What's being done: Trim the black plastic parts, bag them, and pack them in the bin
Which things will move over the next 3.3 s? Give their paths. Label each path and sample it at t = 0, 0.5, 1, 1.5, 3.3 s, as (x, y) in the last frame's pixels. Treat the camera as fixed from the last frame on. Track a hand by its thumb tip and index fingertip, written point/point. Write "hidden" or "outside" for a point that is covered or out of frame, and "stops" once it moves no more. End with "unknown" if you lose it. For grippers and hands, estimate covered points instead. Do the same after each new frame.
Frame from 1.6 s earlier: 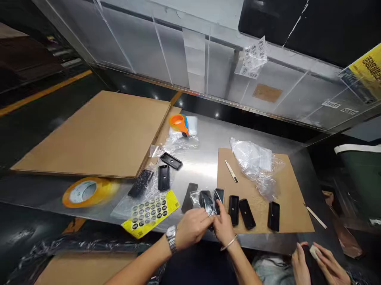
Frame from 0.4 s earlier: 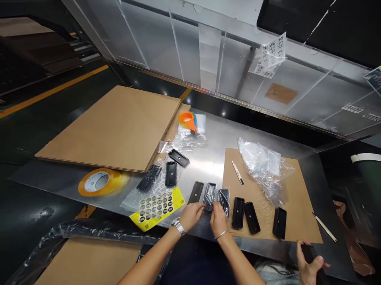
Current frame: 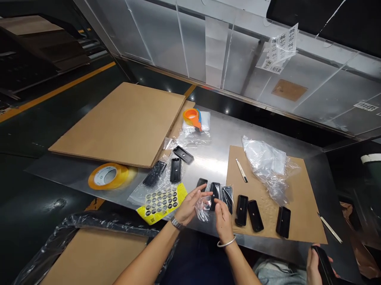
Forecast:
black plastic part: (201, 185) (201, 185) (201, 185) (201, 185) (207, 206)
small clear plastic bag: (203, 207) (206, 210) (210, 202) (199, 196) (199, 192)
left hand: (202, 191)/(206, 185) (209, 198)/(211, 198) (210, 203)/(209, 203) (193, 199)/(199, 195) (203, 201)/(204, 194)
right hand: (216, 207)/(212, 202) (214, 201)/(214, 200) (209, 206)/(212, 210) (200, 203)/(199, 206) (212, 209)/(211, 205)

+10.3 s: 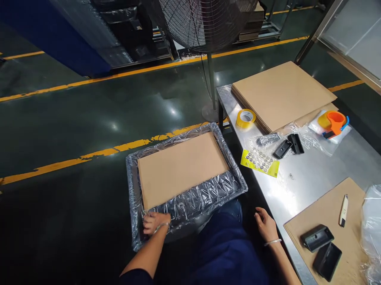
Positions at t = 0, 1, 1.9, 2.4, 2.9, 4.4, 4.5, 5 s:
black plastic part: (327, 260) (327, 260) (327, 260) (327, 260) (334, 256) (327, 260) stops
small clear plastic bag: hidden hidden hidden hidden hidden (372, 264) (377, 265) (349, 237)
left hand: (170, 208)/(163, 204) (215, 193)/(210, 183) (179, 202)/(171, 199) unknown
right hand: (257, 213)/(255, 209) (259, 214)/(258, 211) (257, 215)/(256, 212) (259, 215)/(257, 210) (336, 264)/(331, 257) outside outside (372, 238)/(370, 233)

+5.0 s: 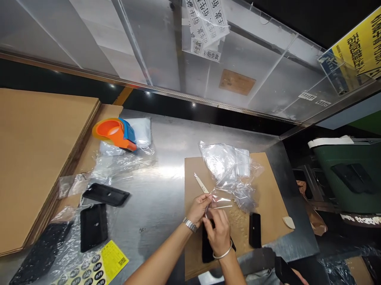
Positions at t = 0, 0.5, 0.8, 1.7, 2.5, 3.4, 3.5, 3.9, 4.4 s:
black plastic part: (207, 247) (207, 247) (207, 247) (198, 257) (199, 241) (194, 213) (193, 218) stops
small clear plastic bag: (219, 201) (210, 210) (213, 216) (181, 210) (191, 232) (196, 215) (192, 216) (190, 218) (190, 218)
left hand: (215, 196)/(215, 198) (203, 209)/(202, 205) (201, 217)/(201, 226) (181, 226)/(185, 224) (188, 251)/(194, 242) (188, 237)/(194, 235) (184, 241)/(190, 241) unknown
right hand: (211, 216)/(210, 209) (215, 214)/(216, 218) (206, 222)/(209, 227) (203, 267)/(201, 275) (203, 255)/(199, 251) (206, 224)/(205, 223) (237, 218)/(234, 213) (277, 203)/(278, 197) (243, 192)/(246, 188)

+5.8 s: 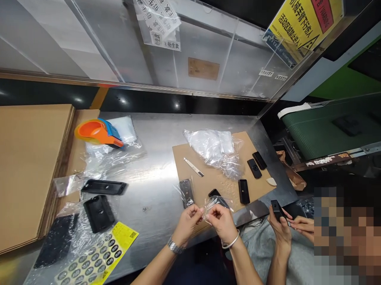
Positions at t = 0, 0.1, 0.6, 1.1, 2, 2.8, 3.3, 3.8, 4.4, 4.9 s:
black plastic part: (215, 196) (215, 196) (217, 199) (210, 227) (203, 234) (206, 228) (205, 209) (199, 218) (167, 205) (164, 205)
small clear plastic bag: (213, 207) (208, 209) (201, 201) (202, 197) (204, 205) (203, 209) (205, 210) (198, 222) (168, 209) (166, 207)
left hand: (204, 208)/(201, 217) (201, 208)/(198, 216) (193, 205)/(197, 202) (198, 197)/(200, 197) (201, 200)/(203, 200) (208, 212)/(210, 206) (217, 221)/(219, 220) (185, 204)/(192, 207) (176, 202)/(172, 205) (168, 200)/(166, 206)
right hand: (207, 214)/(210, 218) (214, 208)/(214, 212) (220, 207)/(220, 201) (216, 228)/(213, 232) (217, 235)/(212, 236) (211, 230)/(210, 226) (218, 218)/(215, 218) (206, 223)/(201, 222) (201, 211)/(197, 208) (282, 220)/(274, 216)

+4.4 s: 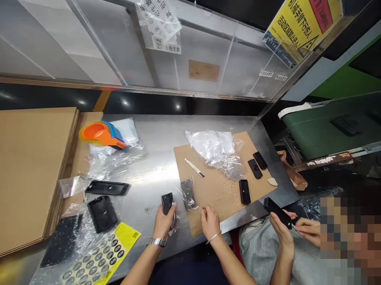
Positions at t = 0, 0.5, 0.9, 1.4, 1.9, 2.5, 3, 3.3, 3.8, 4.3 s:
black plastic part: (245, 192) (244, 193) (225, 197) (206, 211) (195, 227) (196, 256) (197, 253) (196, 241) (195, 245) (192, 231)
left hand: (177, 203)/(174, 206) (169, 201)/(167, 207) (166, 203)/(158, 201) (192, 204)/(200, 193) (180, 207)/(204, 216) (195, 220)/(208, 244) (194, 220)/(208, 241) (188, 217)/(201, 227) (186, 220)/(204, 229) (179, 214)/(198, 220)
right hand: (202, 212)/(198, 208) (283, 220)/(275, 216) (225, 205)/(233, 198) (206, 223)/(216, 211) (210, 245)/(211, 223) (200, 220)/(194, 217) (204, 214)/(197, 213) (201, 223)/(201, 208) (207, 214)/(201, 215) (198, 249)/(195, 227)

